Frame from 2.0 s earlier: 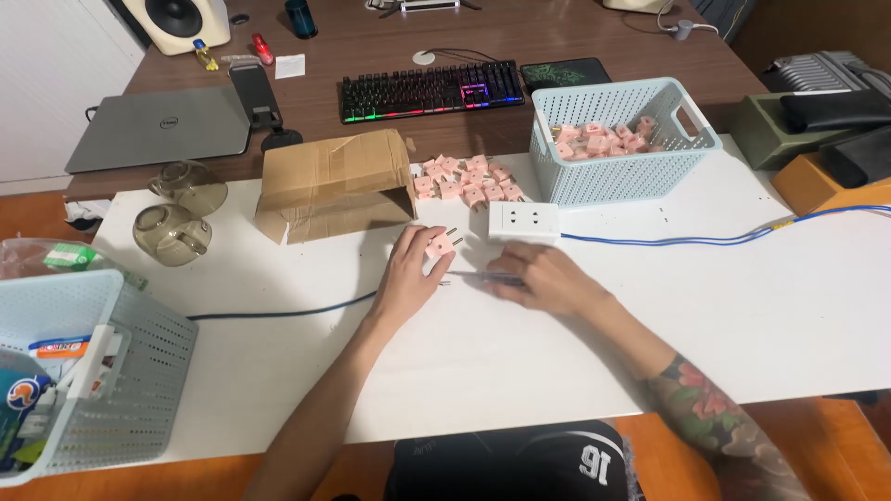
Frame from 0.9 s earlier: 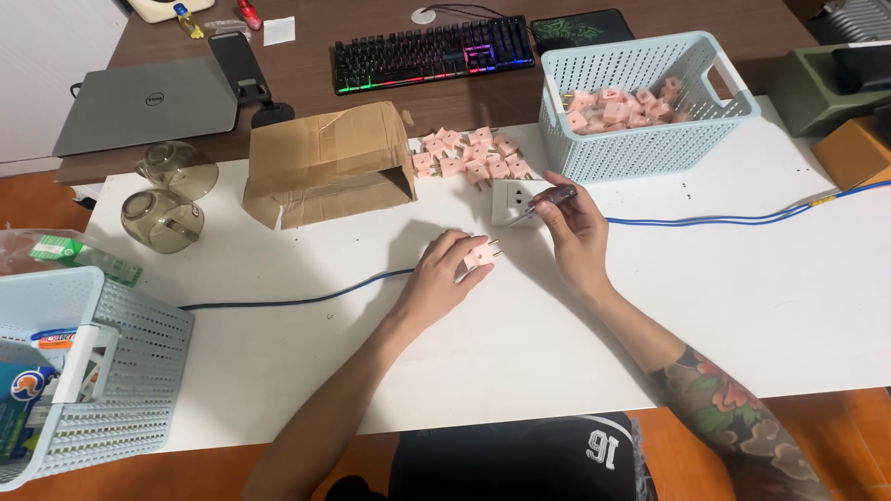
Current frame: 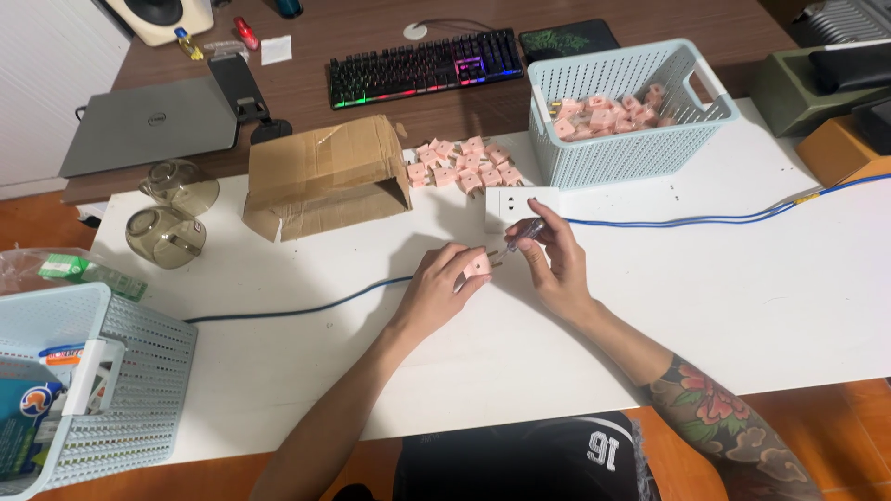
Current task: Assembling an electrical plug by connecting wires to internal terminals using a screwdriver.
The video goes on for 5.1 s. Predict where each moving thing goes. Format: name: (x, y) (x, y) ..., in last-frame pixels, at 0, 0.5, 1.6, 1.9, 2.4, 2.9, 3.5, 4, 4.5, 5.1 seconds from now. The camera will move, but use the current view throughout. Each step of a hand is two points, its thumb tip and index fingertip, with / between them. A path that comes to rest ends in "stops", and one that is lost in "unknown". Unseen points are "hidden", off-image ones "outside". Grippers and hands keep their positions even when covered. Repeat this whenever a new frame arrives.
pink plug body with metal prongs: (477, 264) (481, 269) (490, 279) (488, 280) (487, 282) (486, 280) (485, 276) (483, 280) (488, 285) (491, 287)
clear-handled screwdriver: (521, 234) (518, 237) (519, 247) (518, 249) (506, 256) (514, 247) (510, 250) (520, 241) (504, 256) (498, 266)
left hand: (485, 278)/(482, 250) (489, 283)/(486, 258) (499, 292)/(490, 270) (496, 294)/(487, 275) (496, 295)/(490, 275) (496, 294)/(489, 270) (493, 288)/(486, 269) (494, 292)/(487, 270) (496, 298)/(488, 277) (499, 303)/(484, 286)
right hand: (522, 242)/(533, 201) (520, 246)/(529, 206) (520, 254)/(530, 218) (517, 258)/(527, 222) (508, 265)/(513, 228) (509, 254)/(519, 216) (509, 257)/(516, 221) (515, 249)/(525, 213) (502, 264)/(501, 232) (504, 264)/(485, 248)

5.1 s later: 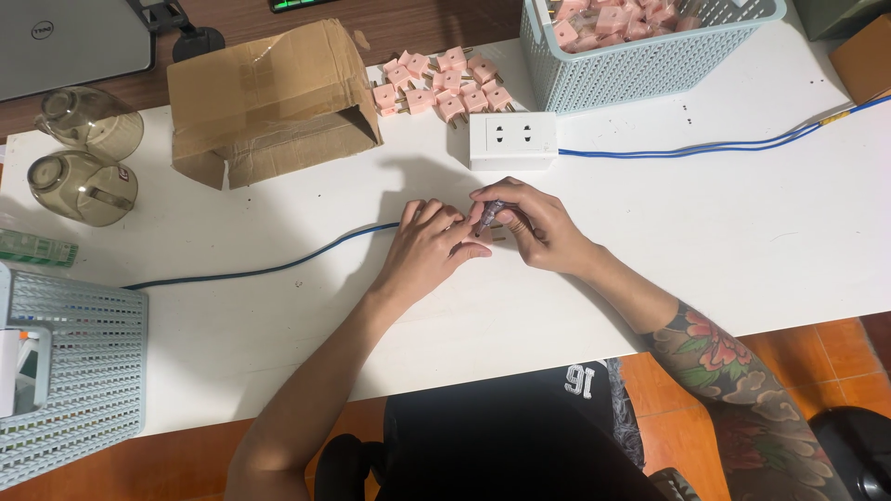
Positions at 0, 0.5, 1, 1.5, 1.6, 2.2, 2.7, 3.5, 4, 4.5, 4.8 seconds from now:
right hand: (495, 213)/(473, 195) (479, 215)/(467, 202) (490, 211)/(471, 194) (487, 214)/(465, 196) (481, 223)/(468, 206) (482, 223)/(460, 201) (479, 231)/(462, 207) (486, 219)/(463, 198) (478, 226)/(464, 200) (488, 217)/(465, 187) (484, 219)/(465, 197)

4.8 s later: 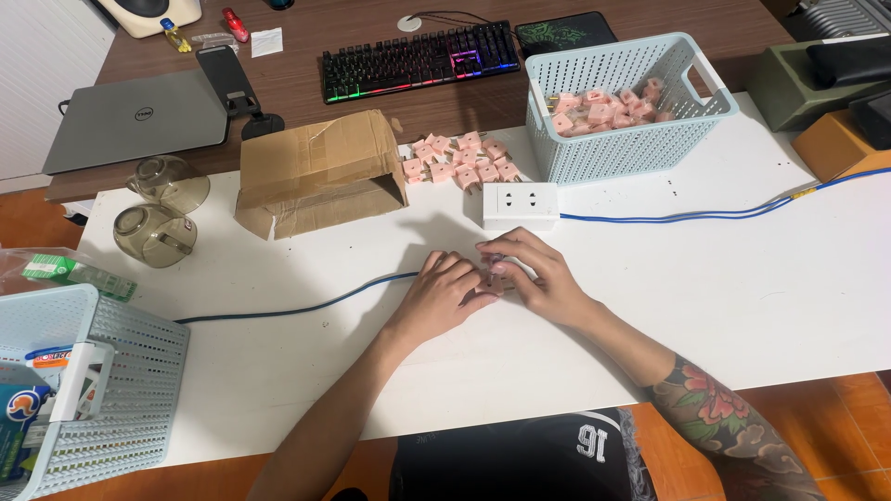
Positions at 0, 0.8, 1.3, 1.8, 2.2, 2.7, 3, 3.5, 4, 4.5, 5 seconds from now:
pink plug body with metal prongs: (490, 284) (490, 287) (491, 279) (482, 281) (457, 254) (449, 248) (447, 249) (447, 247) (448, 247) (484, 282) (484, 289)
clear-handled screwdriver: (493, 264) (516, 245) (563, 217) (545, 269) (539, 286) (518, 300) (514, 298) (510, 297) (510, 266) (521, 281) (519, 282)
small metal screw: hidden hidden hidden hidden (470, 286) (466, 286) (466, 280) (464, 279) (461, 258) hidden hidden
left hand: (493, 299)/(486, 280) (496, 302)/(488, 283) (484, 276)/(491, 262) (475, 268)/(485, 257) (442, 243)/(455, 229) (432, 237)/(444, 230) (430, 236)/(444, 229) (429, 236)/(443, 232) (430, 238)/(443, 231) (477, 273)/(477, 264) (483, 306)/(481, 267)
right hand: (496, 267)/(480, 247) (516, 245)/(509, 217) (541, 219)/(557, 183) (522, 270)/(515, 270) (511, 293)/(497, 293) (494, 302)/(476, 300) (493, 297)/(476, 293) (491, 294)/(475, 290) (487, 262)/(473, 252) (489, 295)/(490, 274) (492, 303)/(493, 283)

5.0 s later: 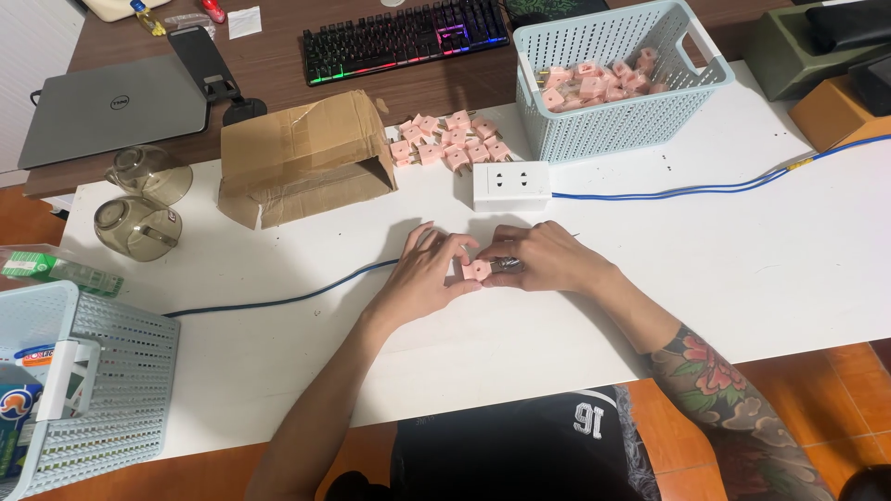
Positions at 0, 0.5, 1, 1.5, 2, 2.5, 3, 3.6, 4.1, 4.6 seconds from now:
clear-handled screwdriver: (512, 262) (531, 234) (525, 205) (501, 222) (495, 233) (494, 238) stops
left hand: (477, 287)/(474, 248) (476, 284)/(472, 237) (486, 282)/(482, 257) stops
right hand: (486, 284)/(486, 263) (518, 239)/(519, 234) (513, 212)/(507, 203) (500, 231)/(490, 204) (497, 241)/(481, 218) (496, 246)/(484, 222) (486, 249)/(478, 234) (482, 251)/(475, 229) (489, 250)/(477, 225) (490, 245)/(473, 218)

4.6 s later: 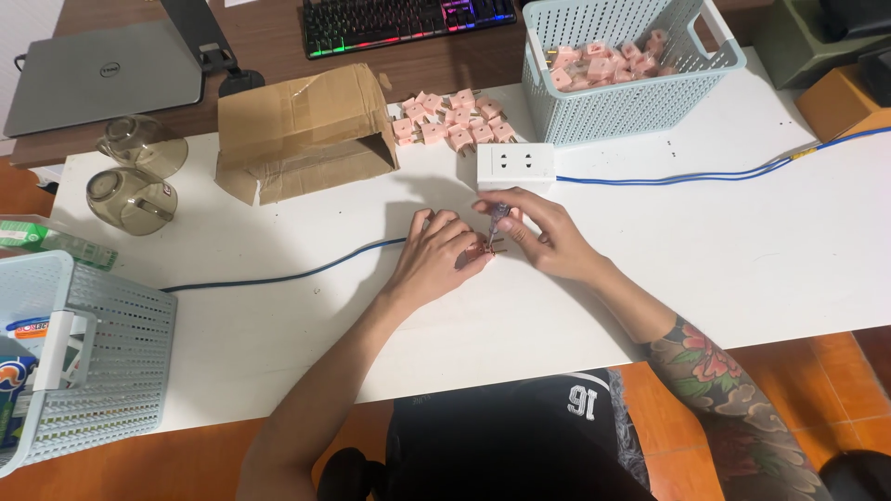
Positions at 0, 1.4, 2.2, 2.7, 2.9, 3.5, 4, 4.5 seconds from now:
clear-handled screwdriver: (496, 221) (556, 158) (523, 183) (530, 174) (526, 185) (513, 195) stops
dark blue cable with stripped ends: (295, 276) (295, 276) (289, 277) (289, 274) (293, 273) (303, 272) (312, 272) (316, 269)
left hand: (489, 257)/(480, 243) (436, 230)/(435, 213) (404, 242)/(403, 237) (413, 229)/(408, 244) (420, 230)/(414, 243) (434, 235)/(427, 247) (448, 240)/(445, 246) (448, 238)/(446, 242)
right hand: (494, 225)/(478, 197) (549, 171)/(544, 141) (503, 192)/(502, 183) (539, 183)/(545, 172) (540, 194)/(541, 183) (533, 203)/(532, 193) (488, 223)/(486, 216) (472, 245)/(472, 228)

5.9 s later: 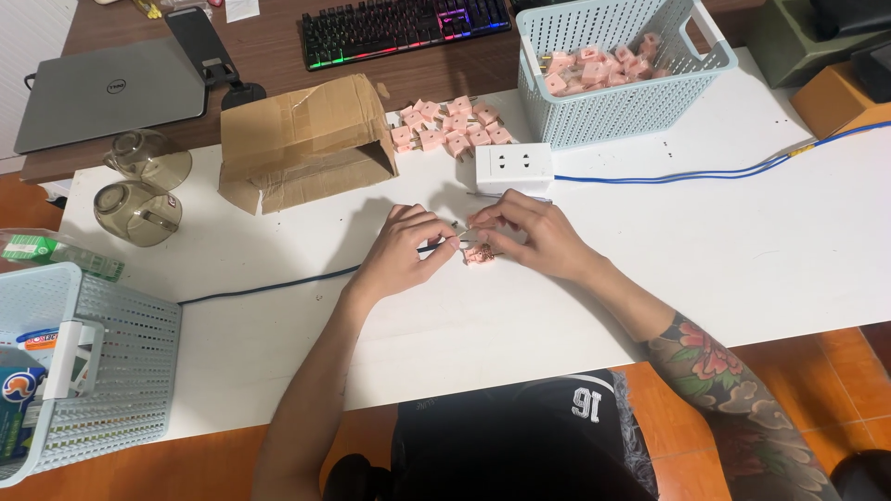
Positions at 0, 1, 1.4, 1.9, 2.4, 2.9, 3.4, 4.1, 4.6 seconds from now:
dark blue cable with stripped ends: (323, 276) (324, 274) (326, 275) (315, 279) (306, 280) (305, 280) (304, 285) (321, 282) (321, 283)
left hand: (455, 243)/(451, 250) (469, 264)/(447, 251) (474, 267)/(454, 255) (467, 246)/(452, 248) (465, 244)/(448, 248) (463, 241)/(447, 245) (449, 227)/(442, 244) (463, 242)/(453, 255) (465, 246)/(455, 258)
right hand: (477, 237)/(475, 222) (496, 243)/(494, 234) (494, 246)/(496, 234) (487, 250)/(486, 243) (482, 244)/(477, 237) (474, 246)/(471, 235) (490, 225)/(488, 216) (486, 234)/(483, 227) (483, 239)/(480, 230)

